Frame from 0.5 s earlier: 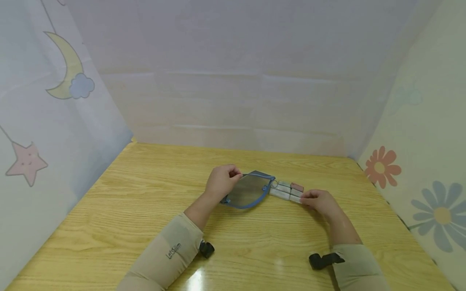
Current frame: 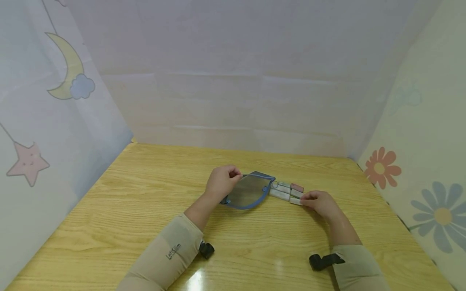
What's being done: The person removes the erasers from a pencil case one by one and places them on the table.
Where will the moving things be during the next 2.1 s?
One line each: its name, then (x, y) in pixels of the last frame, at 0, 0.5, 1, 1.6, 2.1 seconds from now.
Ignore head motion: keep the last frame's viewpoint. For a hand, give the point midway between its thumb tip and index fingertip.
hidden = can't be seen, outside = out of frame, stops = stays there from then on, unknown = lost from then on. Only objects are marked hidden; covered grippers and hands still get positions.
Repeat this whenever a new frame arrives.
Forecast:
blue mesh pencil case: (248, 190) (248, 191) (248, 191) (245, 191) (237, 189)
left hand: (246, 178) (247, 178) (247, 179) (247, 184) (244, 192)
right hand: (306, 201) (307, 201) (308, 200) (309, 193) (303, 189)

